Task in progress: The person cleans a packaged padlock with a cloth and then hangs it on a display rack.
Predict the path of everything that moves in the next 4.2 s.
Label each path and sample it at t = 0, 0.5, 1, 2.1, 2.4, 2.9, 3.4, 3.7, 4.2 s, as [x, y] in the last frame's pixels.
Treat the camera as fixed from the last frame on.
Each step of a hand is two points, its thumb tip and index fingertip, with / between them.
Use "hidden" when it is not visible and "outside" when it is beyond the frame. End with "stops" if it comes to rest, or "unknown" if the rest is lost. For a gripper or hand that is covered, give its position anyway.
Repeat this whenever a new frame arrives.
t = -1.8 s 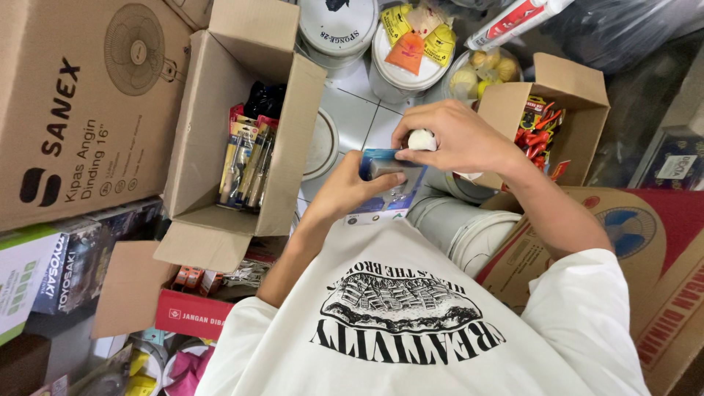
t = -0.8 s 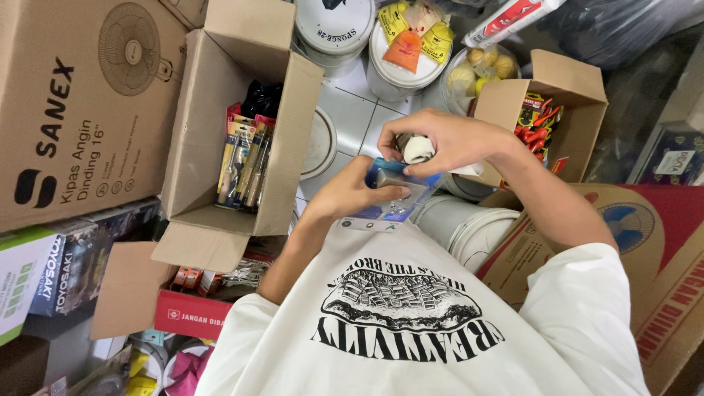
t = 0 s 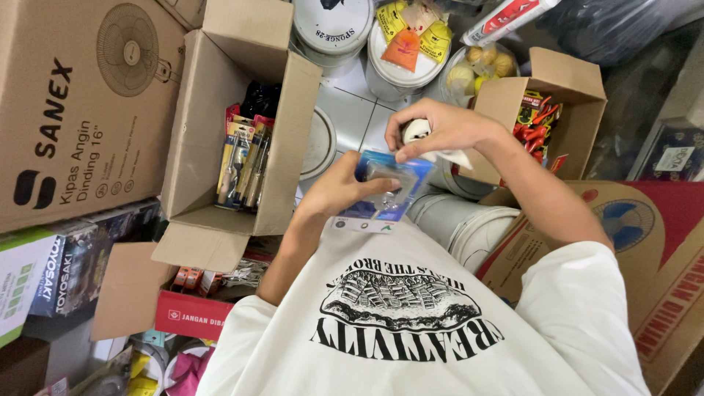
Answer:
padlock in blue blister pack: [383, 190] [364, 169] [370, 164] [369, 159] [370, 164] [366, 155] [364, 154] [369, 156] [364, 161]
cream cleaning cloth: [421, 135] [451, 119] [431, 153] [421, 153] [422, 156] [430, 139] [384, 142] [406, 151] [372, 156]
left hand: [393, 187]/[388, 182] [360, 151]/[361, 141] [373, 152]/[373, 142] [366, 137]/[363, 130] [362, 149]/[375, 128] [333, 120]/[380, 111] [310, 123]/[383, 112] [315, 122]/[381, 116] [320, 114]/[386, 127]
right hand: [399, 162]/[397, 154] [427, 108]/[426, 104] [404, 148]/[408, 140] [400, 133]/[402, 140] [403, 135]/[399, 139] [434, 119]/[447, 110] [379, 155]/[379, 135] [401, 150]/[401, 130] [371, 166]/[363, 154]

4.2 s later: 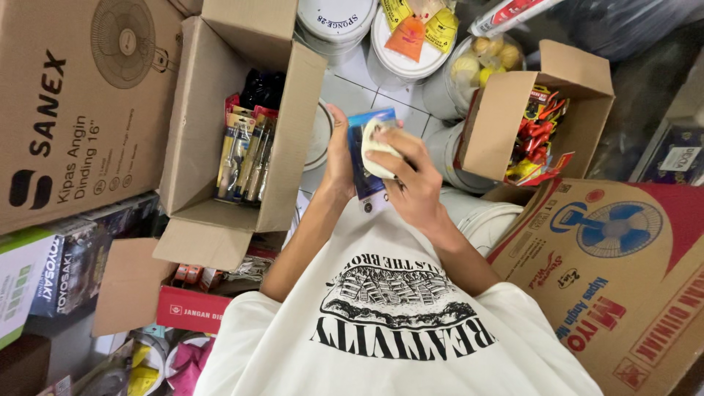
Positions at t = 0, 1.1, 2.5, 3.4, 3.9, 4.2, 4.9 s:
padlock in blue blister pack: [371, 156] [333, 179] [546, 32] outside outside outside hidden
cream cleaning cloth: [380, 152] [402, 136] [550, 106] [688, 20] outside outside outside
left hand: [326, 108]/[393, 121] [341, 151]/[366, 150] [486, 58]/[504, 3] outside outside outside unknown
right hand: [378, 162]/[370, 151] [411, 140]/[406, 128] [563, 67]/[555, 58] outside outside outside outside

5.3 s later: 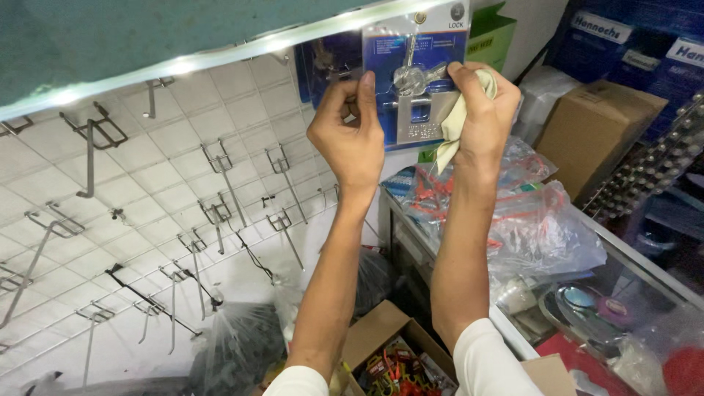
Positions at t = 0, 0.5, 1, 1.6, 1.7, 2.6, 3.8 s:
padlock in blue blister pack: [416, 75] [394, 62] [370, 43] [373, 42] [373, 42] hidden hidden
cream cleaning cloth: [458, 116] [433, 97] [394, 73] [427, 92] [430, 106] outside outside
left hand: [369, 77]/[373, 89] [354, 64]/[358, 80] [333, 61]/[334, 57] [361, 104]/[342, 88] [365, 123]/[353, 108] outside outside
right hand: [458, 67]/[451, 74] [426, 54]/[423, 60] [397, 33]/[392, 45] [440, 51]/[440, 53] [445, 68]/[445, 70] outside outside

